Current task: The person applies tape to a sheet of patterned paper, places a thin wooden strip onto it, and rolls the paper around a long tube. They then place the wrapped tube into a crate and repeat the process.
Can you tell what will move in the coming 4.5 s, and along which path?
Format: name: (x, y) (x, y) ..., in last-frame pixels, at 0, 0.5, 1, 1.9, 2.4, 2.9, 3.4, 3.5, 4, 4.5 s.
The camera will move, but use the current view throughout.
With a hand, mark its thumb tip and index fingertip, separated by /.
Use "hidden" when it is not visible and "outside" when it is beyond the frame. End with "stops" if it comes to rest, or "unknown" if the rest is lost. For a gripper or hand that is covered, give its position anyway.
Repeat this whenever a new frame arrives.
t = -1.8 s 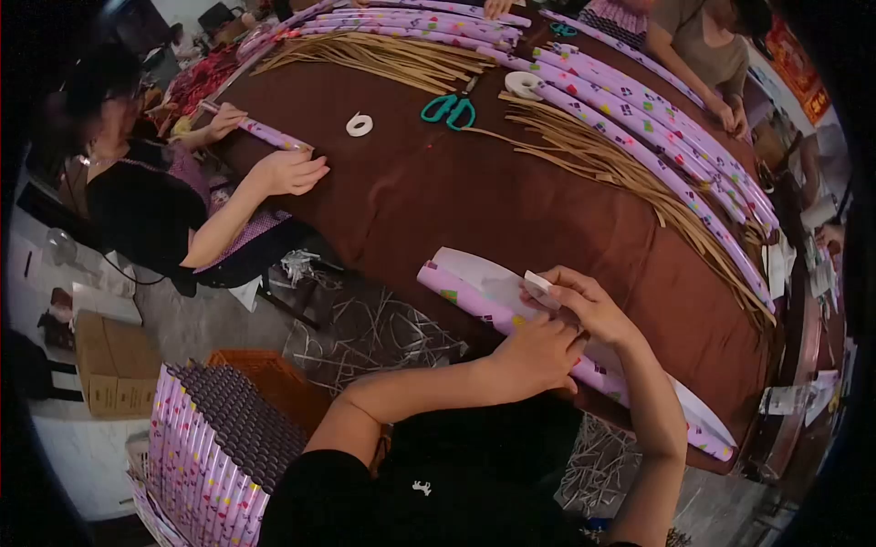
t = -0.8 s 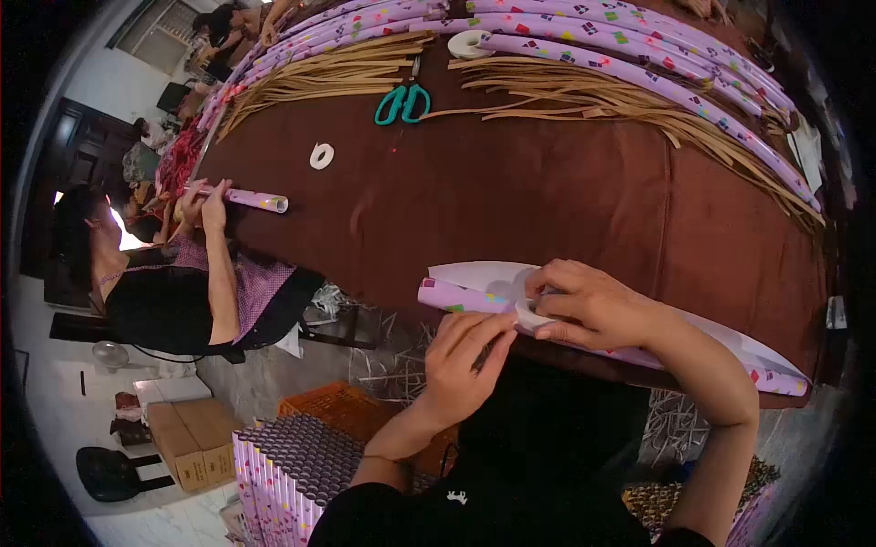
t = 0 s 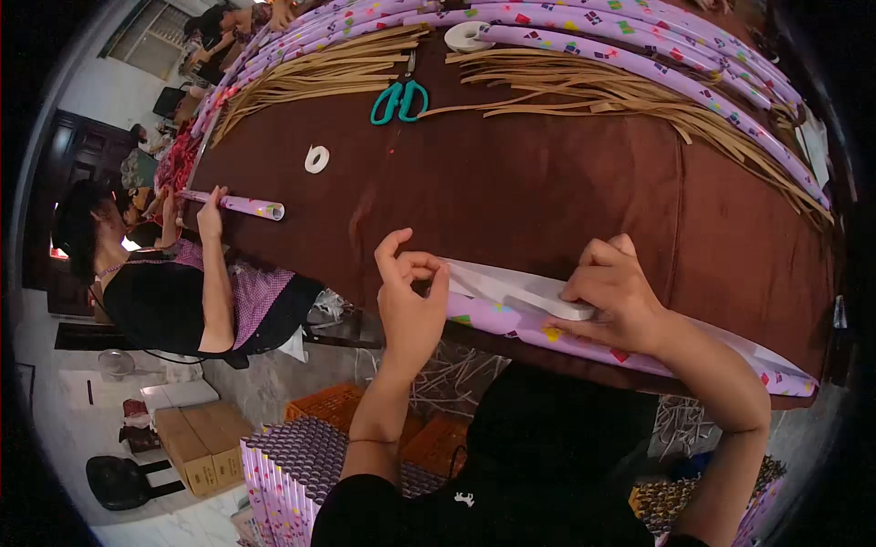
purple patterned wrapping paper roll: (616, 345) (614, 346) (616, 343) (628, 347) (634, 351) (659, 348) (676, 351) (676, 351) (681, 348) (695, 355)
white tape roll: (568, 306) (582, 302) (580, 287) (586, 278) (589, 273) (755, 353) (746, 336) (746, 336) (742, 334) (804, 377)
left hand: (445, 269)/(409, 231) (440, 267)/(414, 251) (435, 259)/(411, 246) (436, 251)/(416, 227) (554, 315)/(552, 284) (558, 325)/(560, 286) (553, 320)/(556, 283) (553, 318)/(555, 283) (710, 374)/(709, 338) (717, 368)/(719, 331)
right hand: (552, 329)/(567, 304) (559, 317)/(572, 302) (575, 305)/(561, 290) (572, 301)/(566, 291) (573, 303)/(570, 277) (724, 346)/(750, 332) (729, 326)/(753, 315) (728, 326)/(753, 313) (727, 325)/(751, 316) (789, 370)/(805, 357)

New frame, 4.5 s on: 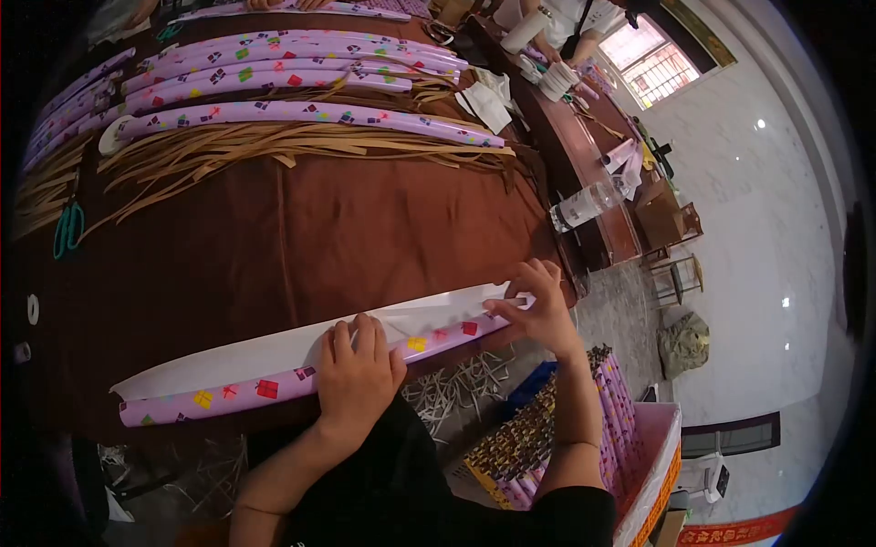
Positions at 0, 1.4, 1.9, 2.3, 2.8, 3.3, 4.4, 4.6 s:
purple patterned wrapping paper roll: (356, 356) (361, 349) (347, 352) (360, 347) (359, 343) (337, 332) (341, 330) (345, 329)
white tape roll: (515, 302) (477, 289) (512, 287) (544, 277) (533, 273) (533, 268) (549, 277) (553, 280)
left hand: (392, 353)/(369, 322) (349, 354)/(323, 329) (465, 331)/(452, 300) (462, 332)/(450, 298) (467, 333)/(454, 304) (503, 271)/(506, 259) (525, 272)/(517, 268) (525, 273)/(517, 269)
right hand: (488, 307)/(503, 286) (452, 288)/(471, 271) (485, 289)/(499, 267) (522, 277)/(536, 266) (516, 270)/(535, 250) (515, 273)/(525, 259) (529, 277)/(532, 272) (532, 280)/(535, 276)

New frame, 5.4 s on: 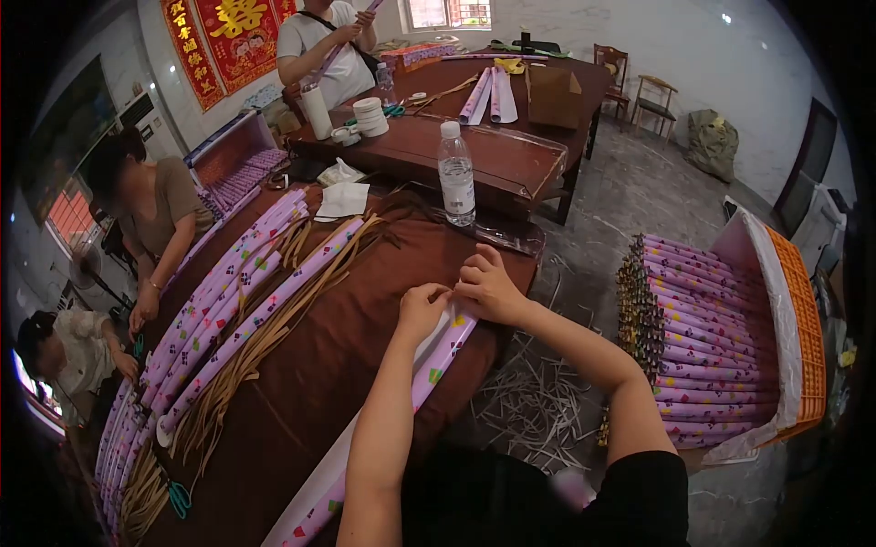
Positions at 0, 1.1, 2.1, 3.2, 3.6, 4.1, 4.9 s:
purple patterned wrapping paper roll: (349, 451) (368, 437) (363, 440) (373, 459) (372, 435) (375, 427) (383, 426)
left hand: (448, 293)/(447, 291) (445, 299)/(444, 295) (371, 484)/(345, 480) (345, 494)/(325, 491) (369, 506)/(350, 499) (396, 517)/(383, 505) (340, 531)/(327, 522)
right hand: (459, 299)/(462, 292) (427, 268)/(432, 244) (440, 382)/(418, 369) (434, 427)/(406, 403) (378, 458)/(361, 453) (364, 488)/(358, 462) outside

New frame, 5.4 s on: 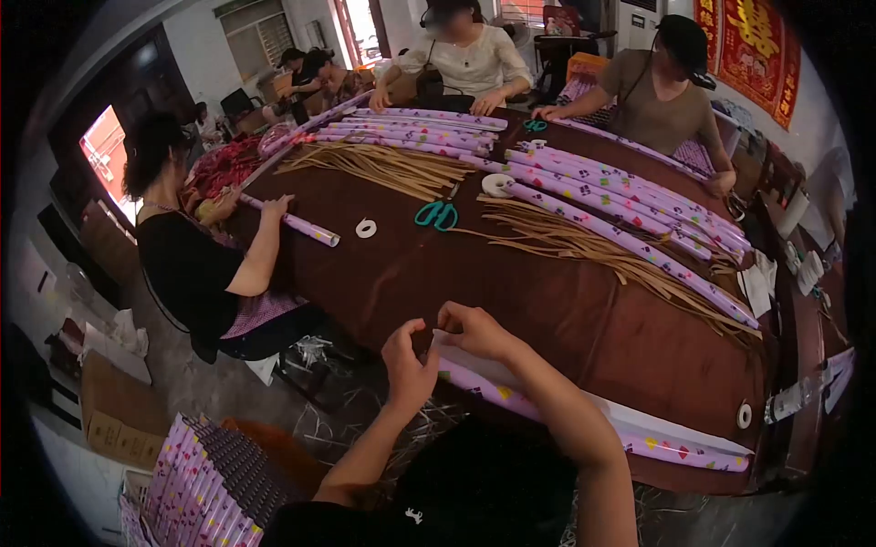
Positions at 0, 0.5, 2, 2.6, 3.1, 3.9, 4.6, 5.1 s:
purple patterned wrapping paper roll: (595, 421) (593, 414) (594, 411) (588, 415) (602, 423) (618, 431) (605, 423) (594, 416)
white tape backing strip: hidden hidden (438, 335) (512, 321) (758, 325) hidden hidden hidden
thin tan wooden strip: hidden hidden hidden hidden hidden hidden (657, 282) (622, 296)
left hand: (430, 343)/(418, 322) (431, 341)/(419, 308) (435, 342)/(416, 304) (547, 437)/(557, 411) (554, 428)/(566, 406) (554, 422)/(566, 401) stops
right hand: (442, 339)/(439, 324) (444, 340)/(450, 336) (443, 335)/(448, 332) (509, 278)/(506, 284) (767, 175)/(768, 176) (803, 403)/(813, 396) (654, 283)/(655, 278) (647, 324)/(643, 313)

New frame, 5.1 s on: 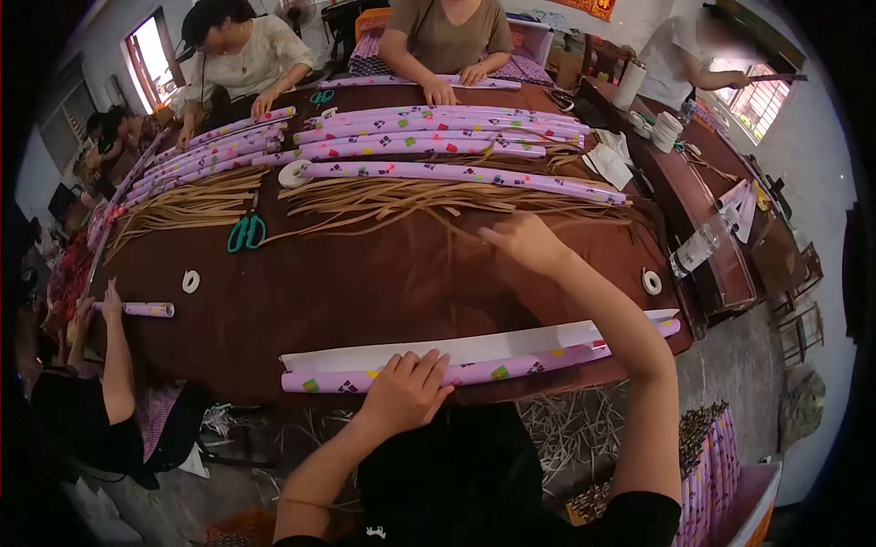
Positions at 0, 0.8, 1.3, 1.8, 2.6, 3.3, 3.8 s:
purple patterned wrapping paper roll: (486, 362) (479, 365) (477, 365) (461, 366) (443, 371) (444, 369) (454, 372)
thin tan wooden strip: (458, 230) (441, 347) (440, 351) (441, 345) (389, 330) (413, 355) (416, 355)
left hand: (446, 389)/(442, 358) (443, 388)/(449, 348) (444, 388)/(449, 348) (445, 386)/(450, 349) (428, 385)/(406, 372) (292, 368)/(289, 371) (294, 363)/(290, 359)
right hand: (499, 246)/(489, 236) (539, 507)/(499, 493) (398, 289)/(419, 274) (385, 304)/(391, 285) (366, 323)/(364, 328) (361, 365)/(369, 371) (372, 361)/(381, 361)

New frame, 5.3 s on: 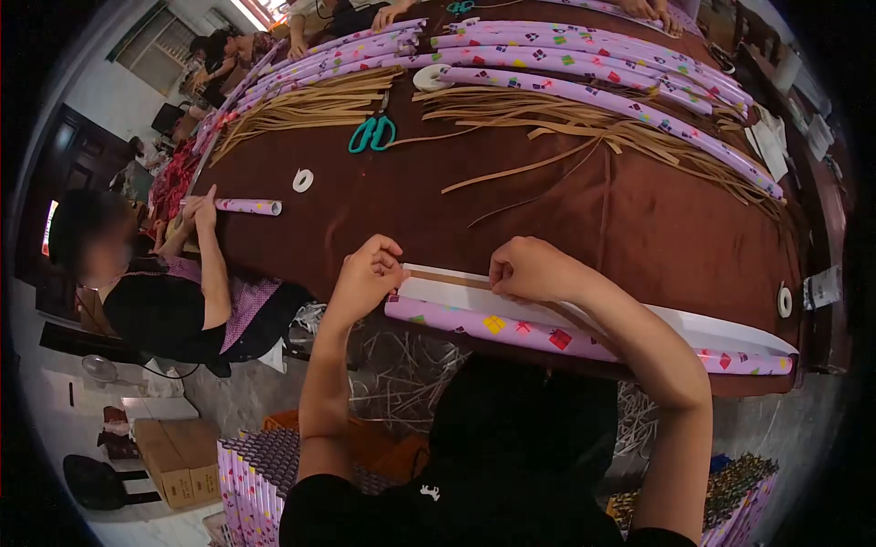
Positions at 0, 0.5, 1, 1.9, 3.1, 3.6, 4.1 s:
thin tan wooden strip: (550, 305) (551, 304) (557, 306) (516, 295) (505, 258) (482, 221) (477, 280)
left hand: (407, 271)/(397, 256) (408, 272)/(399, 254) (478, 314)/(483, 299) (488, 316)/(485, 291) (490, 317)/(487, 300) (485, 315)/(485, 294) (369, 284)/(376, 267)
right hand: (500, 292)/(501, 287) (500, 292)/(501, 288) (501, 292)/(502, 288) (503, 303)/(497, 287) (472, 240)/(473, 251) (492, 199)/(490, 212) (473, 276)/(479, 288)

